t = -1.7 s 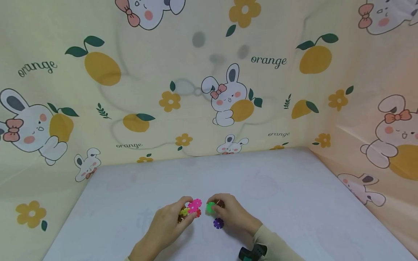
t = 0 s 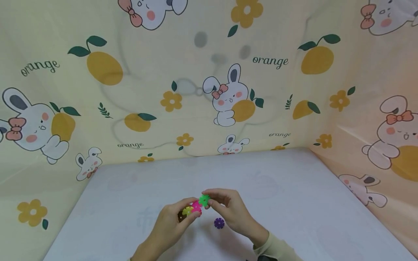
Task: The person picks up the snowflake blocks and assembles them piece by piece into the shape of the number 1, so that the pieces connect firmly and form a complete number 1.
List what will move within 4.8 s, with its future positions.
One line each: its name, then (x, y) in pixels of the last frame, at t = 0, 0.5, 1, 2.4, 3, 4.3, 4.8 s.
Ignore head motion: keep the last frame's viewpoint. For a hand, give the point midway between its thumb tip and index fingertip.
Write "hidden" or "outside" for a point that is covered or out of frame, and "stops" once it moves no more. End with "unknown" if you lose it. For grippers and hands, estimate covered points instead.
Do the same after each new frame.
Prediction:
yellow, brown and pink snowflake block chain: (188, 212) (188, 212) (187, 212) (183, 212) (183, 212) (180, 212) (179, 212)
green snowflake block: (204, 200) (203, 202) (202, 202) (191, 194) (191, 195) (193, 201) (192, 201)
red snowflake block: (198, 213) (198, 213) (198, 213) (198, 213) (197, 213) (206, 222) (207, 218)
left hand: (204, 206) (204, 206) (204, 206) (193, 192) (193, 194) (199, 201) (199, 201)
right hand: (208, 198) (207, 199) (206, 199) (208, 210) (201, 220) (208, 222) (208, 220)

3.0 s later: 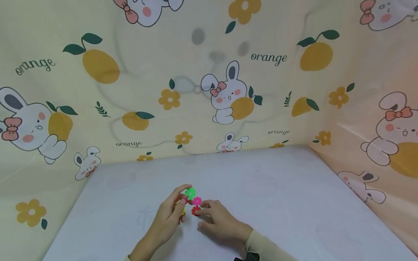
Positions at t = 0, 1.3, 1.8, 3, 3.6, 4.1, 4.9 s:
green snowflake block: (190, 194) (192, 199) (191, 199) (194, 202) (196, 204) stops
red snowflake block: (196, 211) (205, 220) (206, 216) (207, 197) (208, 195) (208, 196) (206, 199)
left hand: (192, 192) (198, 200) (198, 199) (202, 201) (204, 203) stops
right hand: (200, 218) (207, 220) (207, 218) (210, 196) (211, 191) (211, 191) (209, 194)

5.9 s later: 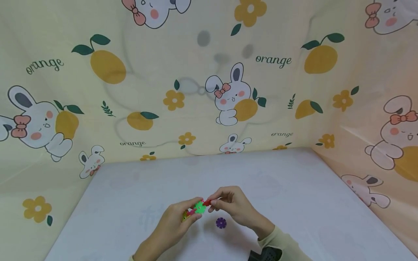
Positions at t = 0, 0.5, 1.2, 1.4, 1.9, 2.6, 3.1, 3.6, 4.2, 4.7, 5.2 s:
yellow, brown and pink snowflake block chain: (186, 215) (187, 215) (187, 215) (188, 217) (187, 219) (183, 210) (180, 208) (180, 209) (178, 226) (178, 230) (181, 212)
green snowflake block: (200, 208) (200, 208) (201, 209) (203, 211) (200, 212) (193, 201) (189, 200) (188, 200) hidden hidden (188, 205)
red snowflake block: (208, 203) (208, 204) (208, 205) (208, 206) (206, 206) (197, 195) (195, 192) (193, 194) (189, 192) (194, 196) (195, 198)
purple snowflake block: (221, 223) (221, 223) (221, 223) (221, 223) (221, 223) (221, 223) (221, 223) (221, 223) (221, 222) (215, 201) (214, 194)
left hand: (206, 206) (207, 207) (207, 208) (208, 210) (208, 211) (202, 195) (200, 191) (198, 192) (195, 190) (200, 194) (202, 198)
right hand: (212, 202) (213, 203) (214, 204) (214, 204) (210, 204) (214, 193) (213, 201) (221, 218) (223, 219) (219, 199) (218, 192)

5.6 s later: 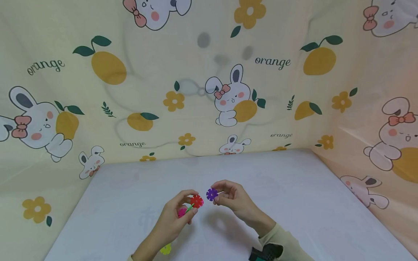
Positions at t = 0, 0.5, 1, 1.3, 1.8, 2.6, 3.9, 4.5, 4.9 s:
yellow, brown and pink snowflake block chain: (182, 213) (183, 215) (183, 216) (183, 217) (183, 218) (176, 237) stops
purple snowflake block: (212, 194) (210, 197) (208, 199) (208, 201) (206, 203) (197, 192) stops
right hand: (216, 193) (214, 195) (212, 196) (211, 197) (210, 200) (212, 191) (202, 208) (204, 212) (205, 211)

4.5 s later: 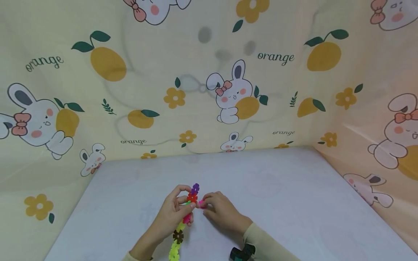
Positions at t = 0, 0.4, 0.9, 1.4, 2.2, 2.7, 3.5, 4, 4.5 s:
yellow, brown and pink snowflake block chain: (178, 236) (177, 235) (176, 235) (177, 236) (177, 237) (173, 240) (164, 249) stops
green snowflake block: (188, 204) (188, 204) (185, 203) (185, 203) (183, 213) hidden hidden hidden hidden
red snowflake block: (193, 198) (192, 198) (189, 198) (189, 198) (188, 205) (192, 210) (189, 206) stops
purple snowflake block: (195, 189) (196, 190) (193, 190) (194, 190) (190, 194) (196, 200) (199, 202) stops
pink snowflake block: (201, 204) (205, 207) (206, 211) (209, 212) (214, 192) (212, 190) (207, 196) (206, 198) (205, 199)
left hand: (199, 196) (199, 196) (198, 194) (198, 194) (198, 191) (204, 199) (208, 202) stops
right hand: (206, 210) (206, 209) (208, 212) (210, 211) (217, 186) (216, 188) (211, 194) (209, 196) (208, 196)

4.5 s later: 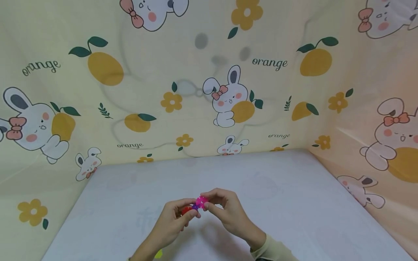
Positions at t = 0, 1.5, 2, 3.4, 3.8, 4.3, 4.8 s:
yellow, brown and pink snowflake block chain: (159, 254) (193, 231) (196, 231) (200, 221) (198, 227) (202, 230) (202, 232)
green snowflake block: hidden (180, 206) (181, 206) (194, 197) (195, 202) (200, 204) (201, 208)
red snowflake block: (187, 210) (177, 198) (179, 198) (192, 190) (195, 195) (200, 197) (202, 202)
purple snowflake block: (195, 207) (170, 191) (173, 190) (191, 183) (195, 188) (201, 191) (202, 196)
pink snowflake block: (201, 202) (166, 186) (170, 184) (191, 178) (195, 182) (202, 185) (202, 192)
left hand: (205, 205) (177, 186) (180, 187) (192, 190) (197, 195) (201, 202) (203, 204)
right hand: (205, 199) (195, 220) (195, 226) (200, 213) (200, 216) (205, 216) (207, 217)

